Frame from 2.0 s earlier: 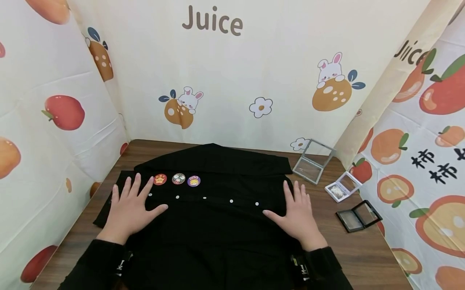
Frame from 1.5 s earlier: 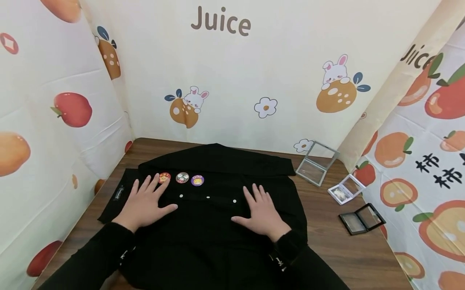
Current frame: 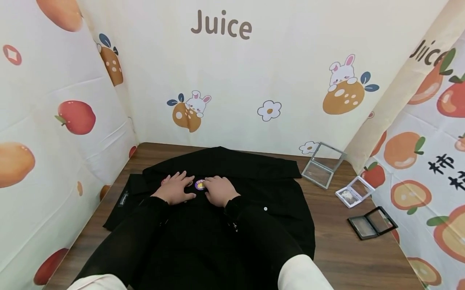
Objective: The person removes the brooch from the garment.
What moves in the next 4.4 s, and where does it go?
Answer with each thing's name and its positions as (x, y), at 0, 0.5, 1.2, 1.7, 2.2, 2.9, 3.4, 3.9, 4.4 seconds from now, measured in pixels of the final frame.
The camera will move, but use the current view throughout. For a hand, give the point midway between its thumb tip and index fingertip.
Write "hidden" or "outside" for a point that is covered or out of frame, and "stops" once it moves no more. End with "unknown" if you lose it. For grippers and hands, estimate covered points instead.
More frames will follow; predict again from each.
purple and yellow round brooch: (200, 184) (198, 184) (205, 181) (205, 176) stops

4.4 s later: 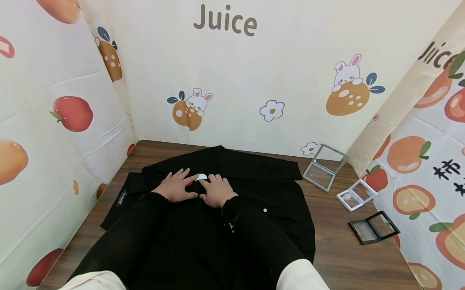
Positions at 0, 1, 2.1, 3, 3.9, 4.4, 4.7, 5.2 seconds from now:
purple and yellow round brooch: (202, 177) (202, 177) (202, 177) (202, 177) (195, 176) (195, 171) (196, 170) (202, 173)
left hand: (197, 186) (197, 185) (197, 185) (196, 177) (189, 177) (188, 171) (189, 170) (197, 174)
right hand: (198, 188) (198, 189) (198, 190) (198, 190) (198, 190) (198, 191) (200, 190) (215, 187)

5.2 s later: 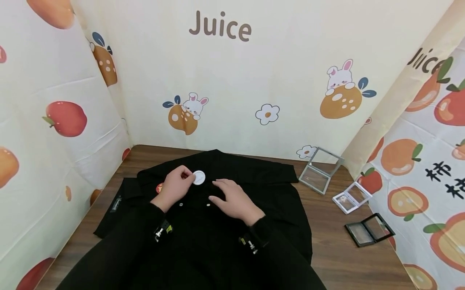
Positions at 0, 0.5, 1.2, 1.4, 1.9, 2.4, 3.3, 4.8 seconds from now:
purple and yellow round brooch: (198, 177) (218, 186) (230, 196) (230, 197) (231, 198) (231, 198) (231, 196) (231, 204)
left hand: (193, 177) (211, 188) (223, 199) (223, 202) (224, 202) (224, 202) (224, 200) (225, 204)
right hand: (211, 190) (224, 196) (234, 200) (234, 200) (233, 200) (230, 201) (230, 197) (232, 204)

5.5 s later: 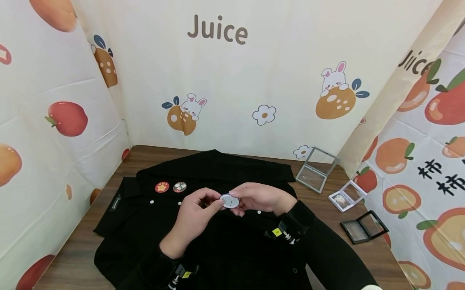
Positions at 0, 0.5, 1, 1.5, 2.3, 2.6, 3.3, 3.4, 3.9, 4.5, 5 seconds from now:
purple and yellow round brooch: (230, 201) (229, 198) (229, 199) (230, 197) (257, 190) (270, 184) (304, 171) (306, 171) (311, 174) (310, 174) (306, 176)
left hand: (222, 202) (216, 202) (190, 207) (182, 197) (181, 195) (178, 195) (177, 194) (177, 194) (169, 192) (161, 193) (161, 193)
right hand: (229, 202) (227, 200) (226, 200) (230, 201) (257, 194) (271, 188) (304, 178) (307, 177) (312, 178) (314, 180) (310, 183)

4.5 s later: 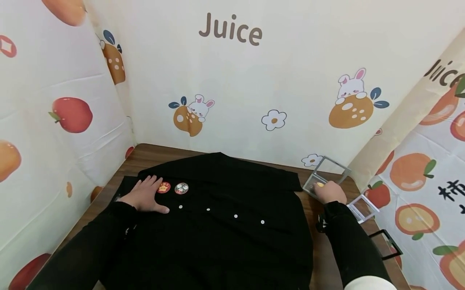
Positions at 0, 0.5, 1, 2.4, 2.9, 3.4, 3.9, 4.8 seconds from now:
right hand: (323, 190) (319, 193) (317, 191) (245, 180) (201, 189) (193, 200) (193, 201) (189, 201)

